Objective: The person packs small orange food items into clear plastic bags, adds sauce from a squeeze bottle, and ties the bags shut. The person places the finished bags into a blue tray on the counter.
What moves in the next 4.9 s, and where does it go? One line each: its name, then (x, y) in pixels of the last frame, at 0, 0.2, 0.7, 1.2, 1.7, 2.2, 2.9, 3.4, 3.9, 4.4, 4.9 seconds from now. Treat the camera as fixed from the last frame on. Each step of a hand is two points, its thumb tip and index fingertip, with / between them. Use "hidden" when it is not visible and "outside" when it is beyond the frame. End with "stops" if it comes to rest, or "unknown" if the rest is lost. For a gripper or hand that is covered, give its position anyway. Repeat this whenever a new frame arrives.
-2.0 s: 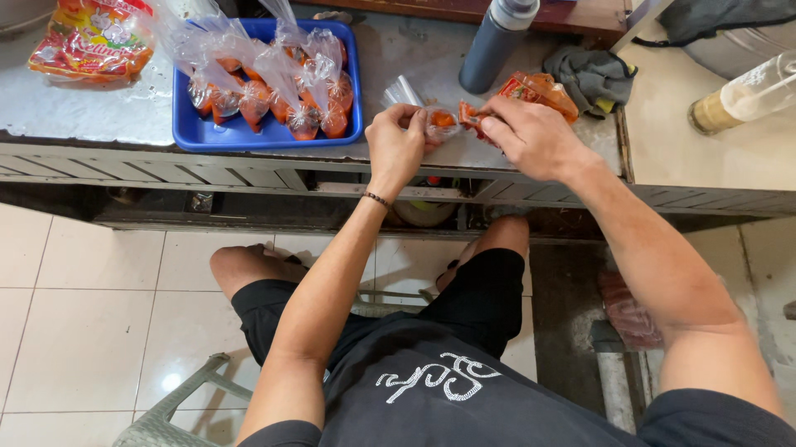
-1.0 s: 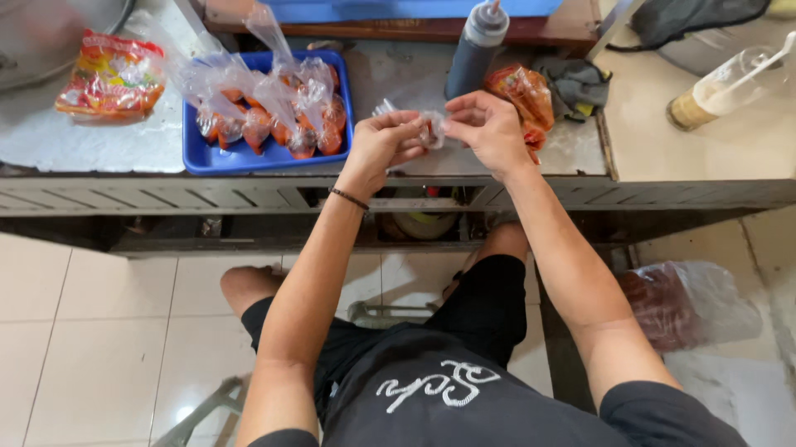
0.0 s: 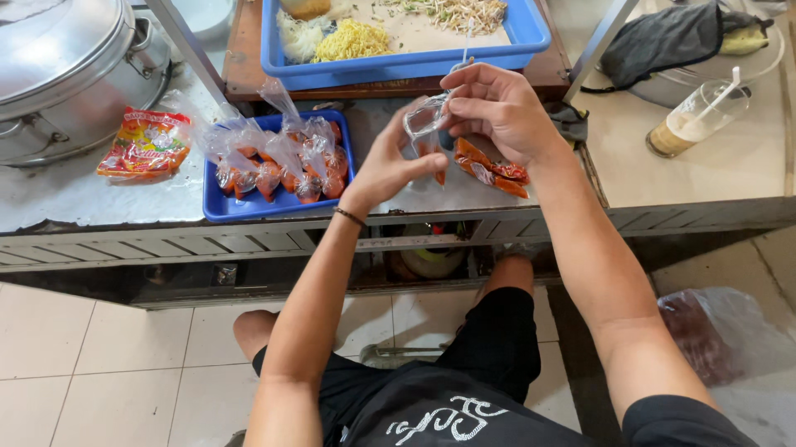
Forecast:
small clear plastic bag with orange sauce: (430, 139) (428, 160) (418, 151) (416, 142) (405, 149) (419, 151) (402, 161) (411, 172) (445, 143) (443, 187) (442, 181)
left hand: (446, 158)/(430, 101) (443, 128)/(444, 164) (409, 122)/(422, 150) (405, 114)/(422, 130) (395, 123)/(413, 132) (408, 127)/(425, 135) (397, 142)/(409, 157) (417, 157)/(411, 171) (433, 131)/(431, 124) (452, 184)/(447, 176) (441, 168)/(443, 164)
right hand: (449, 104)/(444, 89) (429, 118)/(433, 72) (439, 84)/(444, 97) (408, 171)/(442, 127) (408, 181)/(438, 137) (401, 167)/(438, 130) (421, 163)/(435, 160) (452, 184)/(460, 186) (433, 164)/(432, 170) (443, 161)/(450, 174) (445, 170)/(442, 161)

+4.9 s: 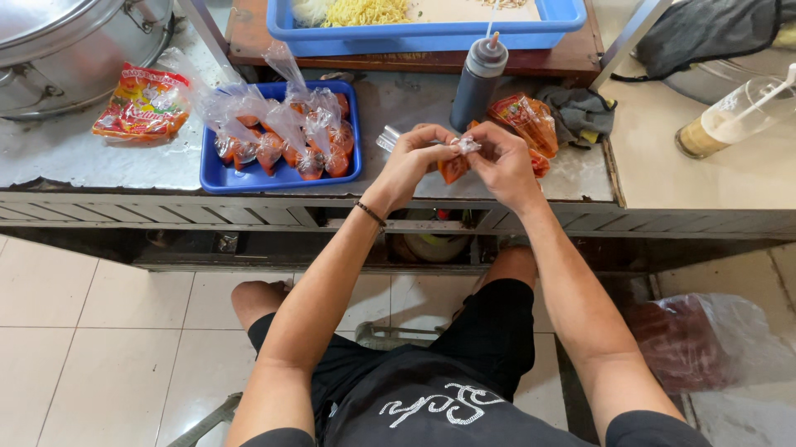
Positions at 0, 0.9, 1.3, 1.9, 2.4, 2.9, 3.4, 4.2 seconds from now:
small clear plastic bag with orange sauce: (454, 163) (449, 158) (383, 170) (262, 163) (268, 154) stops
small clear plastic bag with orange sauce: hidden hidden hidden hidden hidden (419, 144) (466, 109) (457, 123)
stack of empty clear plastic bags: (389, 139) (389, 139) (389, 139) (389, 139) (401, 139) (414, 142) (421, 132) (410, 125)
left hand: (455, 149)/(457, 145) (448, 132)/(450, 133) (378, 150)/(380, 151) (269, 158)/(269, 161) (274, 176)/(259, 154) (417, 166)/(410, 121) (420, 137)/(422, 135) (427, 142)/(426, 155)
right hand: (459, 151)/(456, 141) (452, 126)/(453, 128) (367, 102)/(367, 110) (353, 118)/(351, 118) (405, 145)/(412, 146) (423, 139)/(426, 136) (487, 90)/(486, 101) (437, 153)/(437, 147)

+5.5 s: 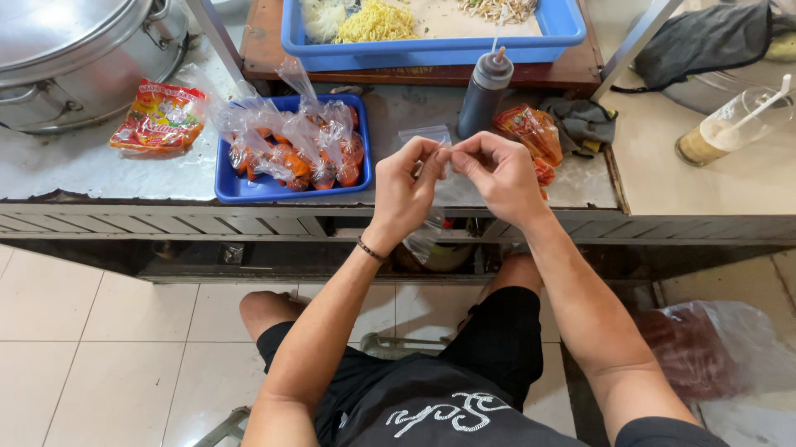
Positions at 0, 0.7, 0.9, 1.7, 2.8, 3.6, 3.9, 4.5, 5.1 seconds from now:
small clear plastic bag with orange sauce: (434, 205) (445, 150) (449, 155) (440, 162) (442, 168) (449, 168) (450, 167) (453, 163) (448, 161)
crumpled red sauce pouch: (542, 171) (542, 171) (542, 171) (542, 171) (542, 171) (501, 156) (499, 144) (502, 174) (492, 163)
left hand: (445, 148)/(446, 159) (455, 158)/(443, 152) (434, 151)/(433, 152) (424, 164)/(422, 150) (425, 168)/(423, 163) (435, 163)/(434, 165) (436, 162)/(435, 165) (438, 157)/(438, 159) (434, 155)/(433, 155)
right hand: (450, 153)/(451, 155) (459, 154)/(459, 151) (470, 148)/(464, 150) (453, 165)/(461, 149) (457, 171)/(454, 167) (483, 173)/(504, 139) (488, 160)/(502, 146) (519, 140)/(482, 145) (477, 173)/(480, 160)

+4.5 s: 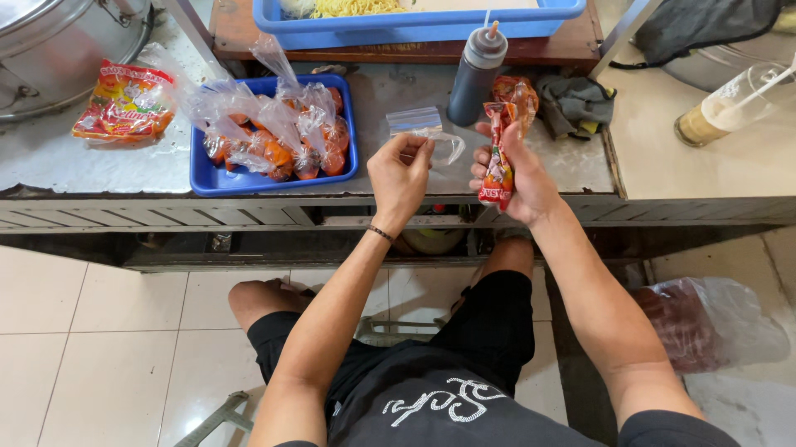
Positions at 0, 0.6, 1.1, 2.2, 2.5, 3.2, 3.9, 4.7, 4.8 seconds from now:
small clear plastic bag with orange sauce: (445, 148) (440, 145) (441, 147) (446, 155) (445, 157) (437, 161) (433, 165) stops
crumpled red sauce pouch: (498, 159) (487, 149) (494, 151) (474, 142) (471, 144) (462, 147) (453, 152) (457, 158) (460, 155)
left hand: (430, 142)/(430, 144) (425, 139)/(425, 140) (427, 141)/(427, 143) (438, 146)/(440, 150) (435, 147)/(439, 152) (428, 150)/(431, 157) (422, 154)/(427, 158) (421, 153)/(425, 158) (416, 150)/(423, 155)
right hand: (515, 123)/(476, 127) (471, 159)/(474, 144) (473, 161)/(482, 144) (459, 140)/(459, 125) (456, 141)/(459, 130) (449, 143)/(455, 135) (440, 149)/(451, 144) (441, 156)/(450, 151) (452, 156)/(455, 151)

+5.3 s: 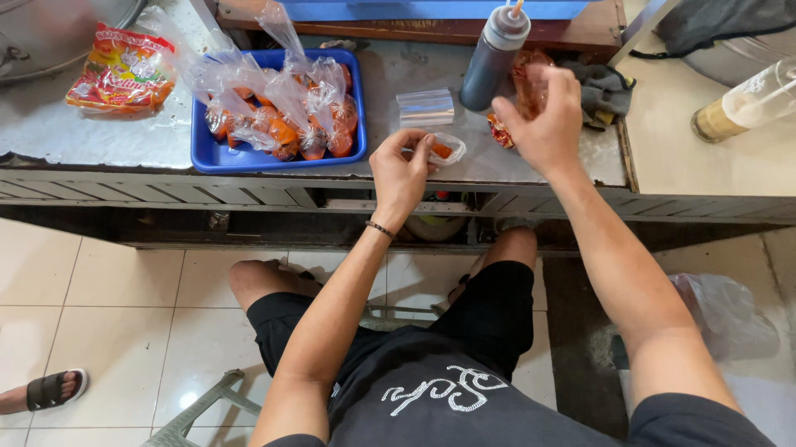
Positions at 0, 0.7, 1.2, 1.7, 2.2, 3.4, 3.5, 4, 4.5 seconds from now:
small clear plastic bag with orange sauce: (444, 149) (443, 148) (441, 148) (438, 152) (432, 151) (440, 161) (441, 161) (445, 168) (464, 138)
dark squeeze bottle: (493, 58) (510, 85) (506, 96) (494, 68) (503, 69) stops
left hand: (432, 136)/(435, 144) (427, 132)/(432, 145) (425, 135)/(429, 143) (422, 140)/(424, 150) (419, 138)/(421, 141) (457, 122)/(463, 165) (456, 124)/(464, 169) (448, 95)/(441, 140) (461, 112)/(478, 140)
right hand: (499, 102)/(530, 77) (497, 82)/(484, 82) (492, 105)/(488, 78) (478, 85)/(509, 56) (451, 149)/(452, 122) (435, 123)/(420, 108) (434, 78)/(444, 89) (448, 24)/(489, 77) outside/(520, 13)

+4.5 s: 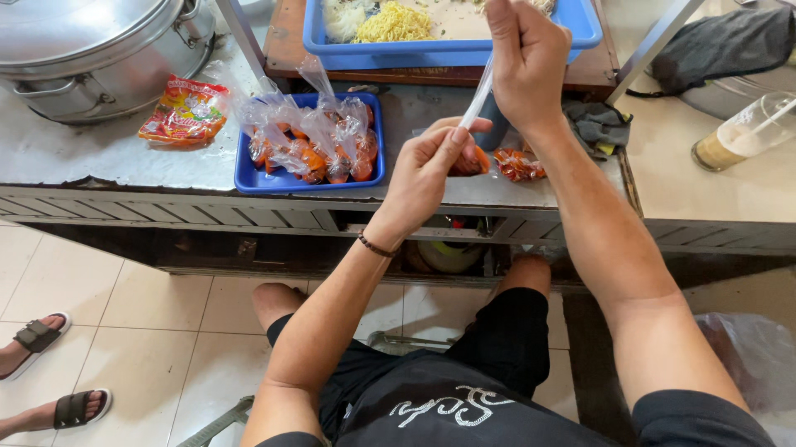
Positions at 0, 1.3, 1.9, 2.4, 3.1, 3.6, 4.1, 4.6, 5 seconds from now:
small clear plastic bag with orange sauce: (469, 154) (448, 149) (459, 157) (444, 163) (478, 143) (467, 179) (462, 165) (442, 162) (373, 167)
left hand: (464, 131)/(481, 156) (433, 121)/(450, 128) (450, 130)/(465, 148) (454, 157)/(446, 164) (470, 125)/(467, 122) (475, 159)/(468, 155) (467, 142)/(463, 144) (440, 140)/(441, 135) (366, 138)/(364, 155)
right hand: (495, 4)/(513, 53) (427, 174)/(476, 134) (477, 139)/(453, 152) (467, 154)/(469, 154) (467, 147)/(478, 159) (476, 142)/(476, 153) (472, 143)/(475, 145) (447, 133)/(447, 132) (376, 127)/(378, 134)

